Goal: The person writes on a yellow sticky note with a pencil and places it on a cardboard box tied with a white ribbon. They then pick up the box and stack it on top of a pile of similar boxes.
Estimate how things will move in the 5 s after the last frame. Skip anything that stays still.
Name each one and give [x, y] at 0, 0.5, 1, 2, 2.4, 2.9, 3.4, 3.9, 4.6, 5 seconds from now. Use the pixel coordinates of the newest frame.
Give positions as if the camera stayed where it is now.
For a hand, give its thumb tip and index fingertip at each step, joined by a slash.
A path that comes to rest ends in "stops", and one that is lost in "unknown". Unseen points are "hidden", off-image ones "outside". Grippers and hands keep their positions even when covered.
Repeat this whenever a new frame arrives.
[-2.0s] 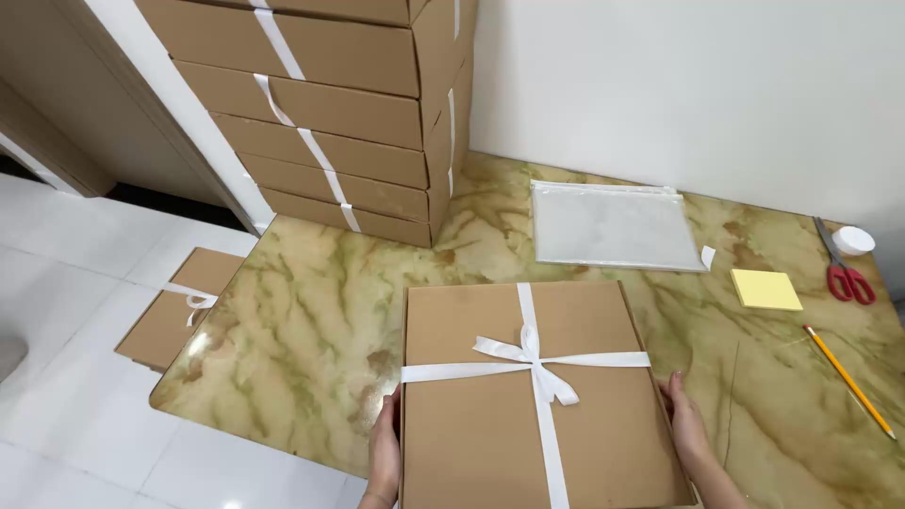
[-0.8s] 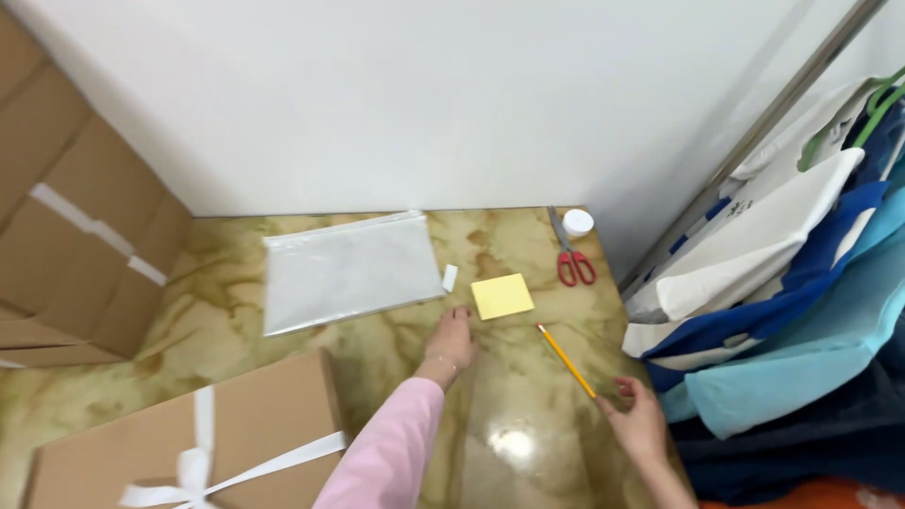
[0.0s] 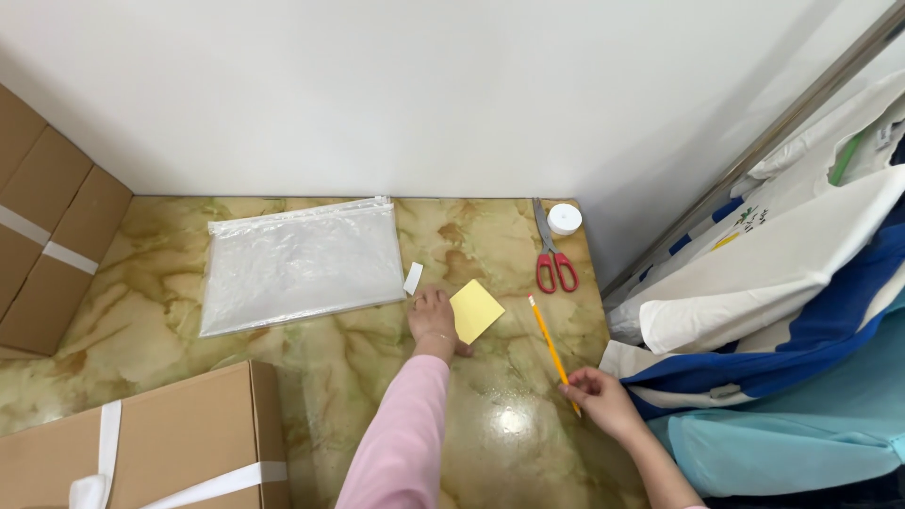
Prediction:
yellow sticky note pad: [472, 311] [461, 348] [219, 491] outside outside outside stops
yellow pencil with pink eraser: [556, 356] [558, 329] [388, 448] outside outside outside stops
left hand: [474, 357]/[437, 295] [448, 360]/[437, 352] [219, 487]/[202, 476] outside outside outside stops
right hand: [560, 386]/[568, 388] [540, 359]/[549, 362] [382, 403]/[381, 394] outside/[214, 485] outside outside outside outside stops

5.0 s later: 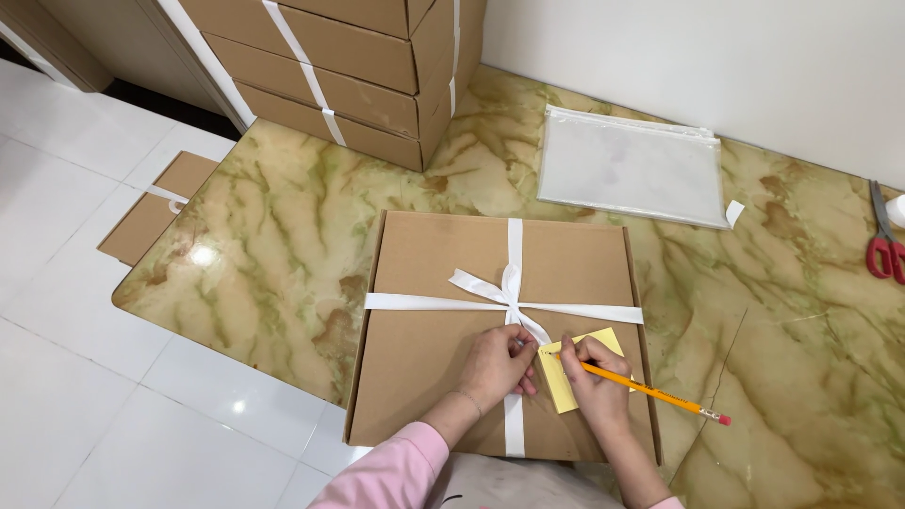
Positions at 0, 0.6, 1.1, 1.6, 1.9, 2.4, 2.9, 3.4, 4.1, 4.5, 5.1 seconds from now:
yellow pencil with pink eraser: [639, 387] [639, 387] [641, 391] [662, 392] [666, 364] [660, 370] stops
right hand: [565, 340]/[590, 373] [565, 337]/[591, 372] [570, 338]/[595, 373] [588, 333]/[603, 373] [580, 326]/[602, 359] [579, 332]/[606, 365] [577, 331]/[604, 364] [575, 332]/[603, 364] [580, 330]/[605, 364] stops

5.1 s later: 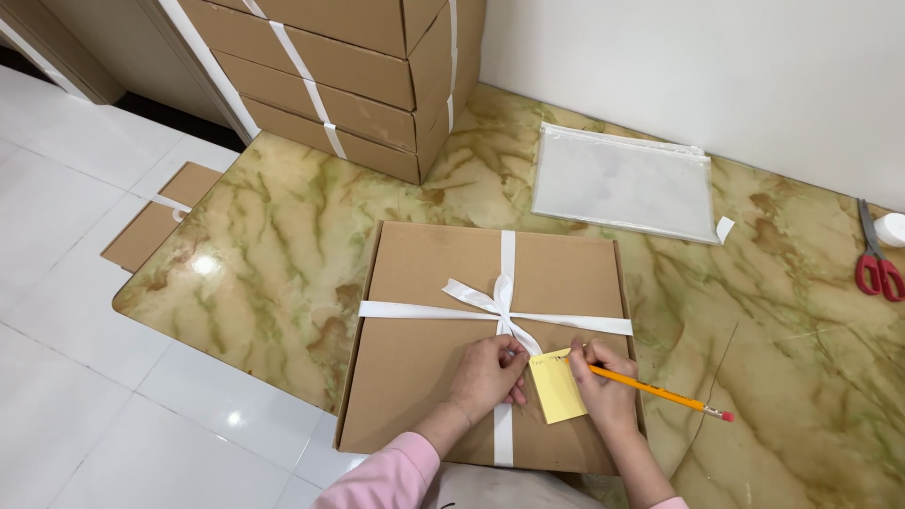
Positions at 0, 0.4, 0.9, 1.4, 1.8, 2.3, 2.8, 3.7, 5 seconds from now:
yellow pencil with pink eraser: [645, 387] [645, 390] [652, 389] [650, 391] [648, 392] [649, 390] [669, 383] [661, 385] [664, 390]
right hand: [576, 344]/[601, 375] [577, 341]/[600, 377] [581, 341]/[599, 378] [583, 343]/[603, 377] [585, 345]/[606, 377] [580, 340]/[597, 377] [589, 336]/[610, 372] [589, 337]/[607, 374] [596, 342]/[603, 373]

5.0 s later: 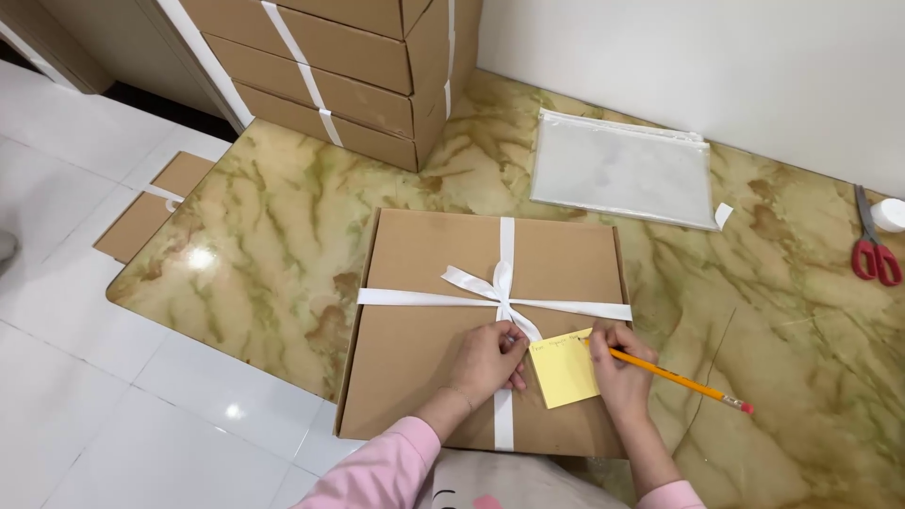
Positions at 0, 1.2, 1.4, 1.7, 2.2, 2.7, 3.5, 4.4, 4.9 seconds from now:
yellow pencil with pink eraser: [665, 373] [679, 370] [680, 371] [680, 373] [679, 377] [681, 376] [661, 405] [626, 396] [630, 397]
right hand: [597, 327]/[604, 358] [604, 324]/[613, 354] [608, 328]/[616, 353] [609, 325]/[617, 355] [612, 325]/[618, 355] [613, 324]/[617, 355] [574, 338]/[583, 373] [553, 346]/[574, 380] [561, 346]/[581, 381]

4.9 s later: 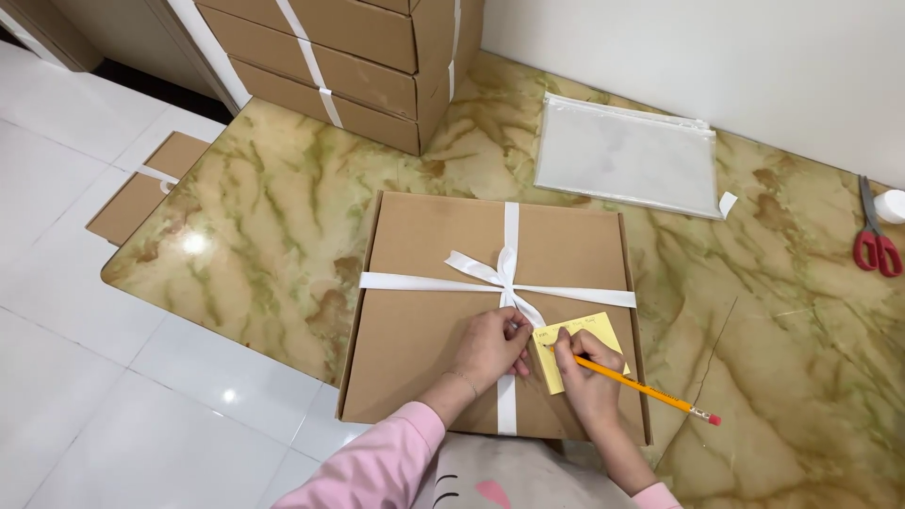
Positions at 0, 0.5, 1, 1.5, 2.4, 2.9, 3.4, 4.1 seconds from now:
yellow pencil with pink eraser: [632, 383] [651, 390] [643, 381] [642, 383] [645, 385] stops
right hand: [563, 333]/[583, 367] [584, 326]/[593, 367] [570, 329]/[589, 366] [572, 331]/[591, 366] [580, 334]/[598, 367] [579, 328]/[594, 365] stops

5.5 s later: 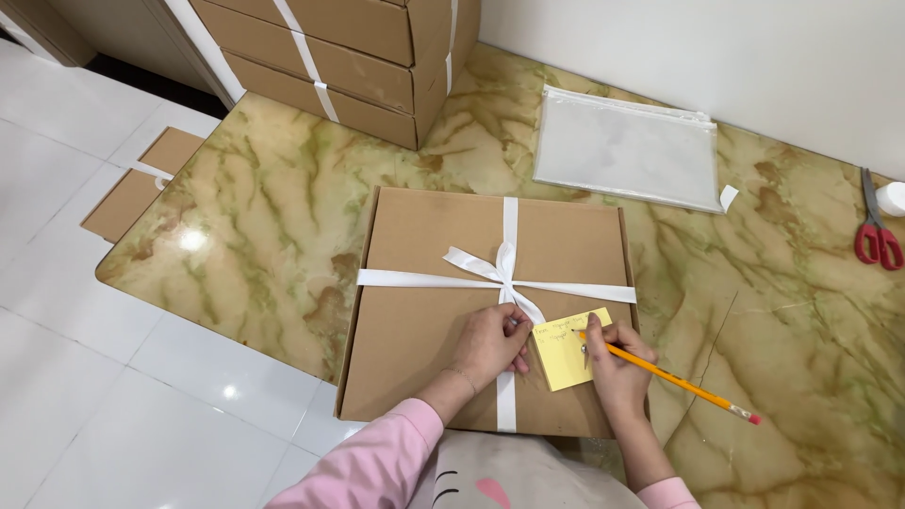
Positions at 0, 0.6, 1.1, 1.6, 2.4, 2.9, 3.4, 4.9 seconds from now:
right hand: [593, 318]/[604, 358] [597, 323]/[609, 359] [599, 320]/[609, 358] [601, 319]/[611, 358] [605, 313]/[612, 347] [606, 319]/[610, 352] stops

